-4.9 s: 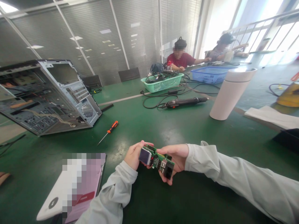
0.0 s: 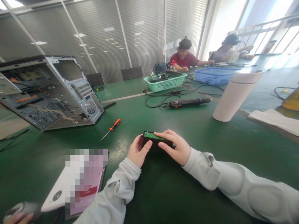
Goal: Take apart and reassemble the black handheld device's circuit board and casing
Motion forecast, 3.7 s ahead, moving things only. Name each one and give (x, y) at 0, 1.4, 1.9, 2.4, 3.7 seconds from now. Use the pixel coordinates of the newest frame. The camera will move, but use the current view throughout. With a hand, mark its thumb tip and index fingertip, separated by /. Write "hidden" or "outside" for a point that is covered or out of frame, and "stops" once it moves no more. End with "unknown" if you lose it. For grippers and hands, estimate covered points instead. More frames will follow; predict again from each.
green circuit board with small display: (155, 136) (159, 141) (161, 144) (159, 145) (165, 135)
black plastic device casing: (157, 142) (159, 145) (161, 148) (161, 150) (172, 155)
left hand: (153, 141)/(148, 136) (152, 143)/(151, 138) (153, 144)/(153, 139) (161, 153)/(153, 138) (164, 159)/(158, 141)
right hand: (160, 143)/(155, 134) (164, 146)/(160, 130) (163, 151)/(158, 138) (159, 148)/(158, 140) (166, 136)/(163, 129)

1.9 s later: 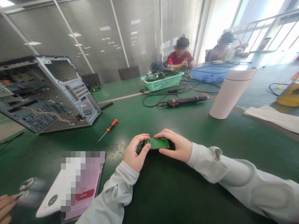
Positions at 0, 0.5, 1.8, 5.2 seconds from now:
green circuit board with small display: (158, 144) (156, 144) (162, 134) (161, 140)
black plastic device casing: (158, 147) (158, 150) (169, 154) hidden
left hand: (149, 144)/(150, 139) (158, 153)/(151, 138) (161, 158)/(155, 141) (159, 155)/(158, 143)
right hand: (161, 151)/(155, 138) (156, 148)/(155, 140) (163, 136)/(160, 129) (197, 160)/(195, 134)

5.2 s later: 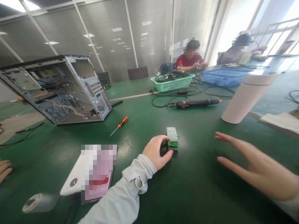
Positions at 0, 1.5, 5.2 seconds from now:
green circuit board with small display: (172, 138) (162, 135) hidden
left hand: (170, 152)/(169, 140) (161, 135)/(159, 135) (169, 148)/(171, 145)
right hand: (210, 159)/(208, 135) (173, 148)/(168, 143) unknown

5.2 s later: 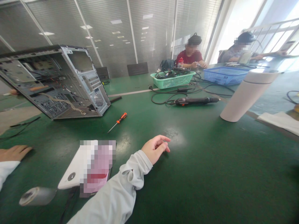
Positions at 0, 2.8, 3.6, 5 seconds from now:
green circuit board with small display: hidden (236, 140) (162, 138) (166, 136)
black plastic device casing: hidden (237, 144) (164, 140) (167, 141)
left hand: (168, 144)/(170, 142) (166, 140)/(167, 137) (148, 126)/(158, 131) (158, 132)/(160, 131)

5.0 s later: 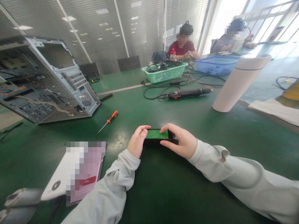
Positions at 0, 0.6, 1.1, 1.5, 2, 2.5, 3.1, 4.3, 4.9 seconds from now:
green circuit board with small display: (156, 134) (158, 129) (159, 131) (159, 132) (157, 133) (154, 129) (135, 122) stops
black plastic device casing: (158, 138) (159, 133) (160, 134) (160, 137) (159, 138) (160, 140) (160, 139) (205, 128) hidden
left hand: (148, 130)/(150, 128) (148, 138)/(148, 123) (151, 134)/(152, 129) (151, 135)/(151, 130) (150, 132)/(151, 128) (142, 125)/(142, 124) (130, 123)/(135, 124) (133, 125)/(137, 125) (134, 125)/(137, 125)
right hand: (161, 140)/(162, 134) (165, 134)/(164, 125) (165, 136)/(164, 126) (165, 138)/(163, 126) (164, 141)/(160, 124) (163, 144)/(161, 125) (163, 142)/(159, 132) (215, 133)/(213, 123) unknown

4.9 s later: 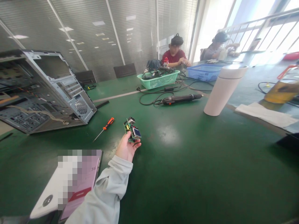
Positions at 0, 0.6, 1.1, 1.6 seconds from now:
green circuit board with small display: (133, 129) (141, 132) (151, 151) (156, 139)
left hand: (131, 132)/(133, 132) (138, 134)/(141, 135) (140, 133)/(149, 139) (134, 130)/(145, 135)

